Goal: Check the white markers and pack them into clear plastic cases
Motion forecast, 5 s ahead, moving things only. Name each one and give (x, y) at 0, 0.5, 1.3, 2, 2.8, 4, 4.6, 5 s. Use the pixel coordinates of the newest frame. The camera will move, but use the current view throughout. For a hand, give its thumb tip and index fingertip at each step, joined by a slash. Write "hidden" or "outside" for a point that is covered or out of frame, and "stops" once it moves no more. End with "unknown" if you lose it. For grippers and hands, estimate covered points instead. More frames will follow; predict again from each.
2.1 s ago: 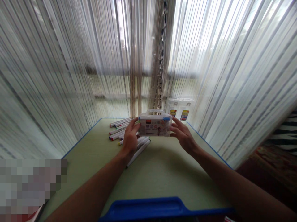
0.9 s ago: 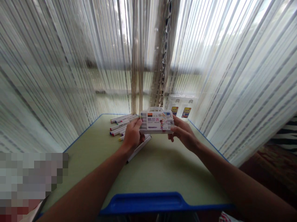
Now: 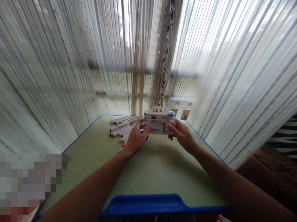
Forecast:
flat marker case with handle and blue latches: (159, 123) (159, 123) (159, 122) (163, 129) (158, 123) (161, 123) (160, 124) (160, 121)
left hand: (153, 126)/(150, 122) (145, 120)/(148, 125) (148, 123)/(148, 119) (150, 133)/(152, 118) (158, 130)/(147, 116) (145, 123)/(148, 119) (147, 120)/(148, 118) (145, 117)/(146, 118)
right hand: (167, 126)/(167, 124) (163, 135)/(165, 123) (164, 132)/(165, 124) (164, 134)/(164, 125) (162, 134)/(161, 130) (174, 123)/(170, 120) (176, 122)/(168, 122) (176, 118)/(170, 121)

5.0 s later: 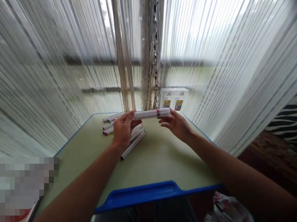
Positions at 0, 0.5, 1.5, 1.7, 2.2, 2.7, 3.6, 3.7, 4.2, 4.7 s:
flat marker case with handle and blue latches: (152, 114) (156, 116) (151, 115) (148, 118) (144, 113) (147, 115) (152, 118) (152, 119) (152, 118) (151, 116)
left hand: (135, 111)/(137, 112) (153, 123)/(148, 115) (150, 126)/(147, 119) (148, 125)/(142, 117) (142, 115)/(140, 111) (136, 117)/(141, 117) (135, 115)/(145, 121) (135, 115)/(144, 121) (137, 116)/(143, 119) (149, 121)/(142, 116)
right hand: (168, 109)/(162, 113) (164, 114)/(163, 103) (158, 121)/(158, 115) (157, 123)/(157, 114) (158, 120)/(158, 106) (162, 117)/(160, 106) (164, 113)/(160, 116) (163, 113)/(160, 117) (162, 115)/(159, 115) (156, 123)/(158, 115)

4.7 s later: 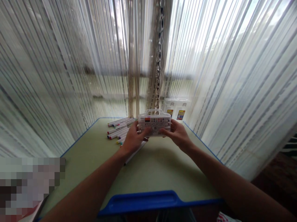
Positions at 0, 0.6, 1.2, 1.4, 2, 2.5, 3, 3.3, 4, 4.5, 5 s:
flat marker case with handle and blue latches: (155, 124) (155, 126) (158, 129) (158, 126) (146, 118) (175, 115) (197, 121) (194, 123) (191, 123) (185, 124) (185, 124)
left hand: (152, 128)/(146, 123) (156, 133)/(152, 126) (145, 123)/(145, 123) (146, 124)/(141, 120) (156, 131)/(149, 119) (165, 121)/(158, 116) (179, 125)/(175, 120) (176, 126)/(173, 121) (175, 132)/(169, 120) (160, 121)/(160, 115) (153, 125)/(152, 117)
right hand: (160, 131)/(161, 123) (157, 137)/(158, 129) (166, 124)/(161, 126) (165, 124)/(162, 123) (154, 141)/(150, 128) (176, 119)/(173, 113) (195, 125)/(192, 121) (191, 127)/(189, 122) (190, 131)/(189, 122) (182, 107)/(181, 101) (169, 109)/(161, 99)

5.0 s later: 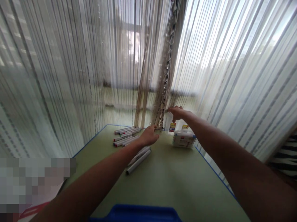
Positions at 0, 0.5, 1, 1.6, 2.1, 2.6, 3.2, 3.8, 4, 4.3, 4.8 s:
tall clear plastic case with car label: (173, 122) (164, 115) (160, 152) (163, 154) (163, 154) (164, 154) (168, 158) (168, 159) (168, 159) (168, 160) (170, 162)
left hand: (158, 136)/(157, 128) (160, 133)/(151, 124) (165, 149)/(165, 146) (169, 153)/(164, 147) (168, 151)/(166, 148) (170, 151)/(169, 148) (167, 147)/(165, 147) (171, 156)/(166, 148) (172, 157)/(166, 148) (172, 158)/(168, 149) (174, 165)/(171, 149)
right hand: (174, 122)/(167, 112) (167, 110)/(169, 98) (161, 132)/(161, 127) (164, 136)/(166, 133) (163, 140)/(166, 139) (172, 129)/(167, 127) (170, 132)/(167, 137) (171, 131)/(168, 135) (172, 130)/(168, 134) (173, 129)/(169, 133) (185, 123)/(173, 128)

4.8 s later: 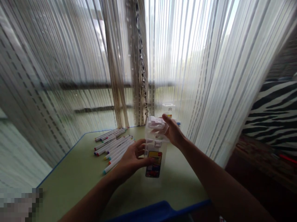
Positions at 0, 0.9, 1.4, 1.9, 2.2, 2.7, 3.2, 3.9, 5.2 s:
tall clear plastic case with car label: (155, 158) (158, 149) (147, 132) (151, 141) (148, 150) (154, 163) (156, 163) (156, 161) (156, 161)
white marker with black ends: hidden hidden hidden hidden hidden hidden hidden (127, 166) (135, 143)
left hand: (157, 161)/(154, 144) (157, 165)/(154, 143) (139, 138)/(133, 132) (139, 140)/(143, 139) (137, 138)/(142, 138) (151, 149)/(155, 148) (154, 152)/(156, 147) (130, 148)/(133, 149) (139, 142)/(138, 141)
right hand: (162, 115)/(153, 122) (159, 118)/(153, 123) (159, 120)/(156, 122) (167, 144)/(168, 140) (163, 156)/(163, 156) (164, 181)/(166, 182) (167, 185)/(169, 188) (156, 117)/(153, 124) (157, 127)/(154, 131)

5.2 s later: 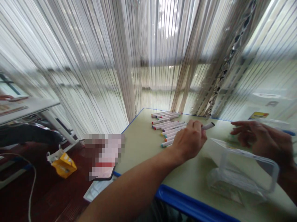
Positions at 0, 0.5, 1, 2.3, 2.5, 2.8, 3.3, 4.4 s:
white marker with black ends: (197, 131) (207, 122) (210, 130) (220, 119) (228, 123) (229, 122) (232, 119) (217, 118)
left hand: (205, 131)/(202, 129) (214, 123)/(209, 124) (217, 132)/(212, 132) (215, 126)/(215, 123) (216, 129)/(216, 126) (215, 127)/(213, 124) (211, 125)/(212, 122) (202, 117)/(203, 116)

